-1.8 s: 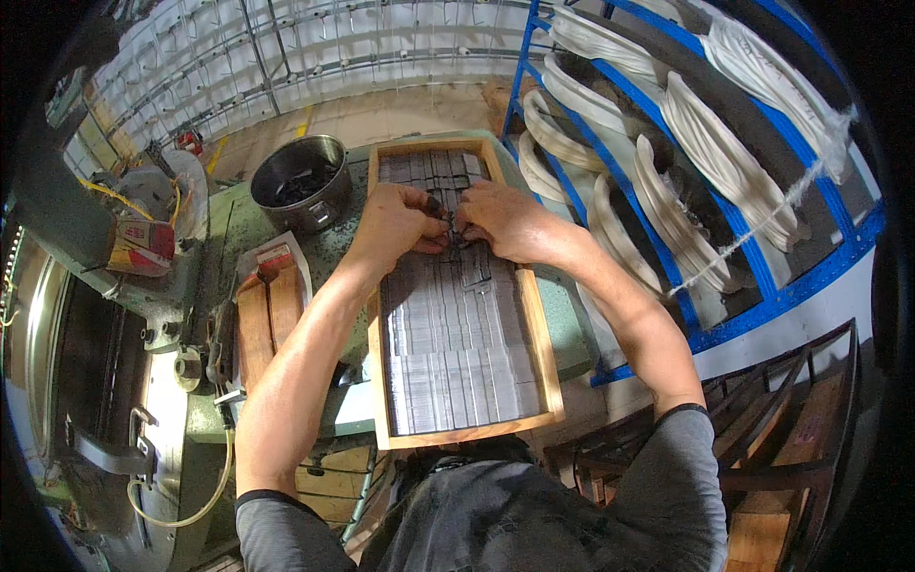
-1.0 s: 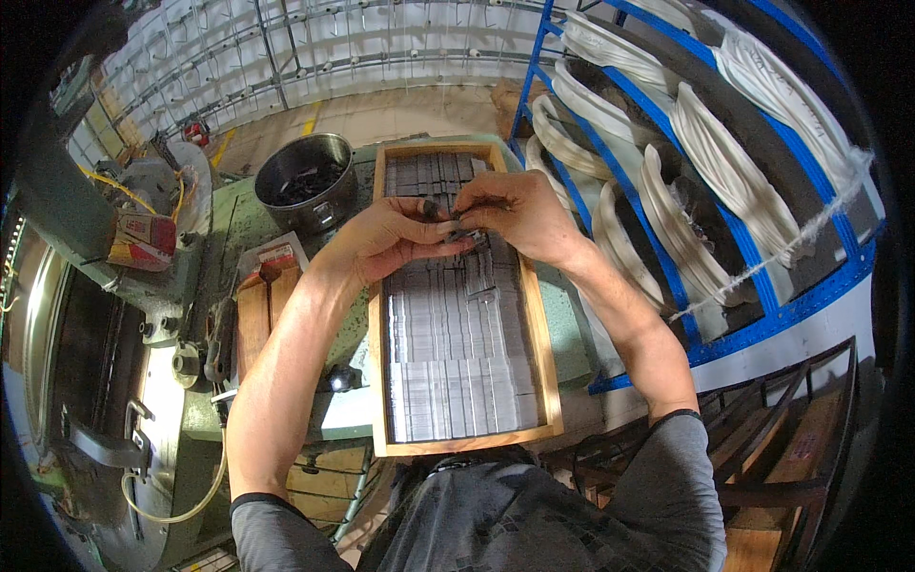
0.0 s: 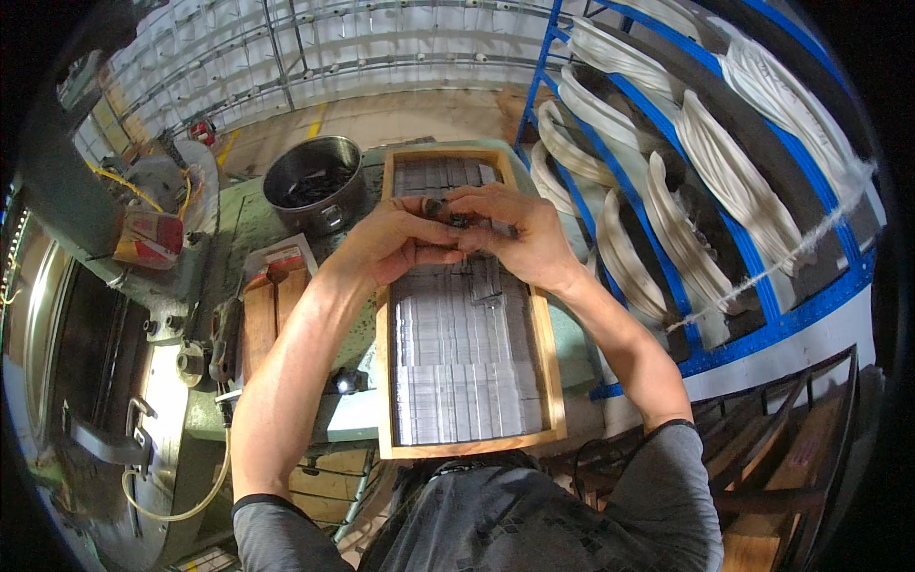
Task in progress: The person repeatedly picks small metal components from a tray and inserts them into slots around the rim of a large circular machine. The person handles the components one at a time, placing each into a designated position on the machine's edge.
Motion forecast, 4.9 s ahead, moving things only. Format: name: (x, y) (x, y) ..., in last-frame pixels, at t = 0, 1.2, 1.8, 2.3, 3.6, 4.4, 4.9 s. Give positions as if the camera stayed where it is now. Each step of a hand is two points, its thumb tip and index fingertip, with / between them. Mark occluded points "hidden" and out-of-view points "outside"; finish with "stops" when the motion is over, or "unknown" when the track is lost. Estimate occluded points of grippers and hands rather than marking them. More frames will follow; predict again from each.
stack of small flat metal components: (460, 222) (450, 235) (461, 234) (460, 231) (461, 235) (459, 237) (454, 241)
left hand: (453, 231)/(460, 217) (450, 235)/(440, 224) (450, 232)/(449, 219) (455, 243)/(464, 223) (453, 240)/(451, 225) (459, 253)/(462, 228) (452, 251)/(444, 234)
right hand: (462, 239)/(456, 205) (487, 245)/(481, 235) (479, 228)/(470, 220) (471, 232)/(466, 218) (482, 232)/(469, 223) (473, 240)/(460, 225) (490, 252)/(486, 245)

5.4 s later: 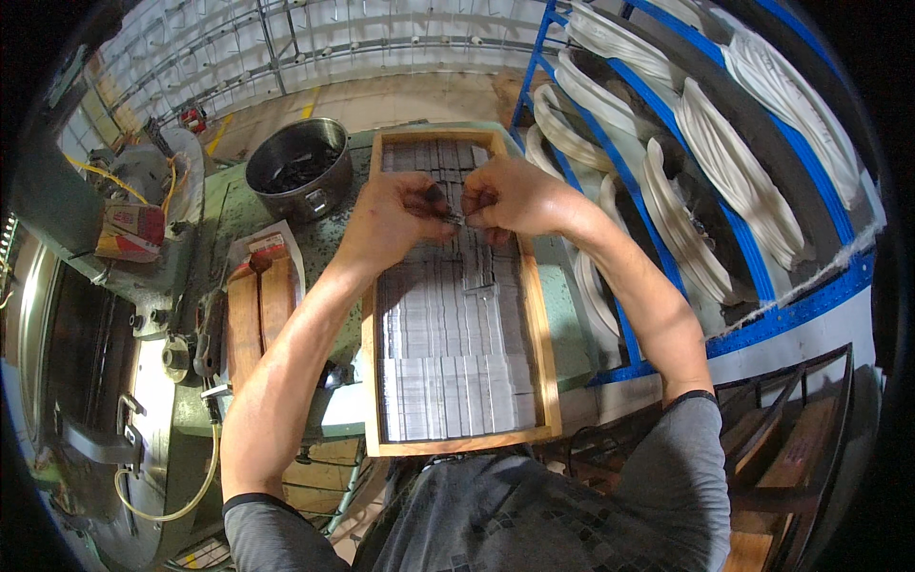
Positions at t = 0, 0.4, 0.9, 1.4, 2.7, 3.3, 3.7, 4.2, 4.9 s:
stack of small flat metal components: (455, 220) (450, 210) (445, 214) (457, 250) (469, 238) (423, 368) (277, 559) outside outside
left hand: (449, 232)/(445, 213) (449, 224)/(440, 209) (447, 219)/(440, 201) (452, 260)/(452, 238) (468, 247)/(470, 217) (435, 404)/(401, 257) (282, 571)/(261, 508) outside/(209, 551) outside/(138, 561)
right hand: (474, 221)/(473, 217) (451, 194)/(451, 196) (495, 302)/(498, 290) (497, 318)/(481, 293) (485, 257)/(484, 223) (430, 403)/(378, 337) (294, 570)/(229, 548) outside/(193, 550) outside

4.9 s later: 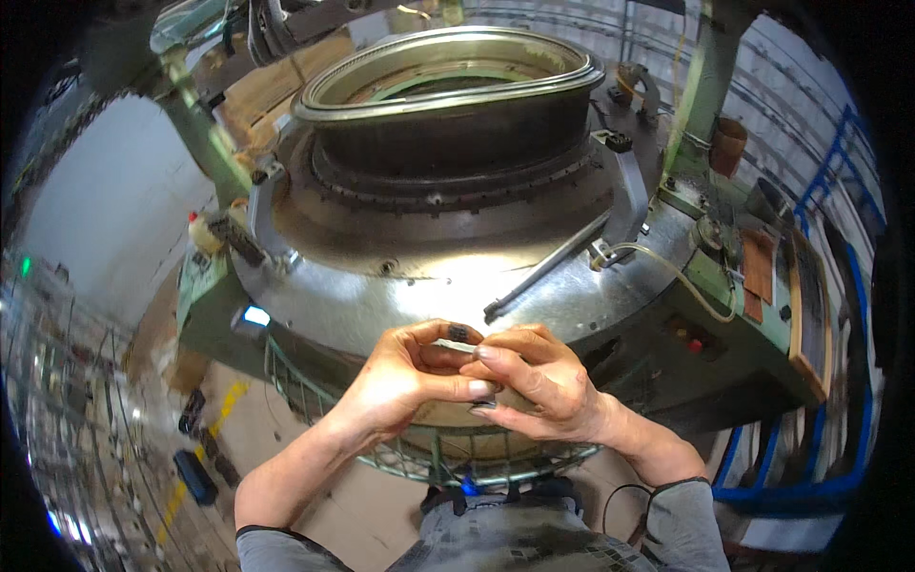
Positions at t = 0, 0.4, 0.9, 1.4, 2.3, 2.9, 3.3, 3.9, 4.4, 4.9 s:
stack of small flat metal components: (480, 389) (356, 285) (359, 222) (367, 161) (398, 109) (403, 111) (403, 112) (401, 112) (395, 111) (392, 111)
left hand: (483, 388)/(481, 342) (355, 272)/(371, 243) (355, 204)/(380, 197) (363, 151)/(368, 145) (397, 97)/(403, 94) (406, 100)/(411, 78) stops
right hand: (483, 406)/(473, 343) (365, 300)/(345, 205) (364, 236)/(342, 144) (374, 178)/(350, 90) (409, 101)/(411, 87) (417, 100)/(419, 91) (425, 99)/(416, 96) (422, 99)/(409, 93) stops

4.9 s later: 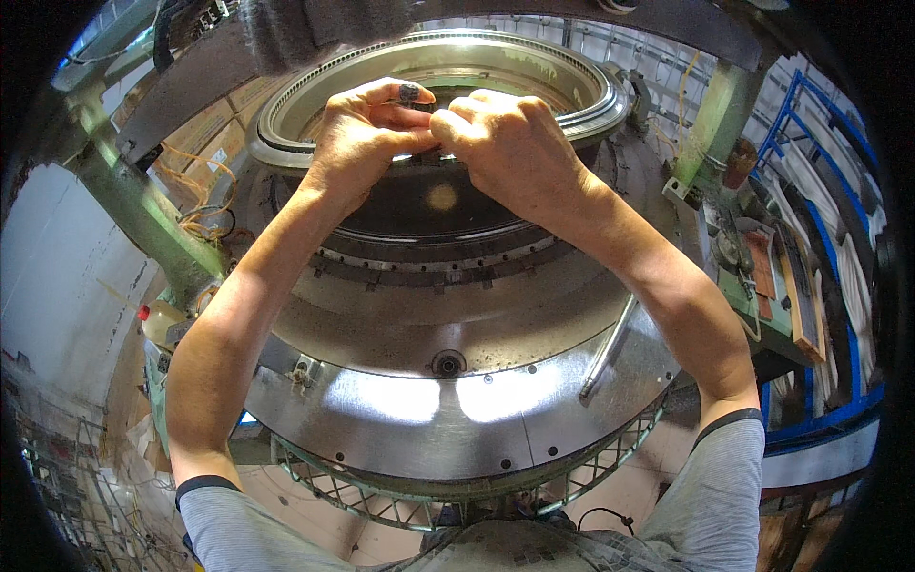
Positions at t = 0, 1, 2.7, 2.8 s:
stack of small flat metal components: (427, 153) (422, 157) (386, 165) (387, 163)
left hand: (436, 139)/(436, 101) (429, 135)/(421, 98) (392, 138)/(372, 108) (392, 139)/(371, 108)
right hand: (464, 137)/(453, 129) (443, 132)/(448, 128) (442, 171)/(440, 136) (443, 171)/(440, 136)

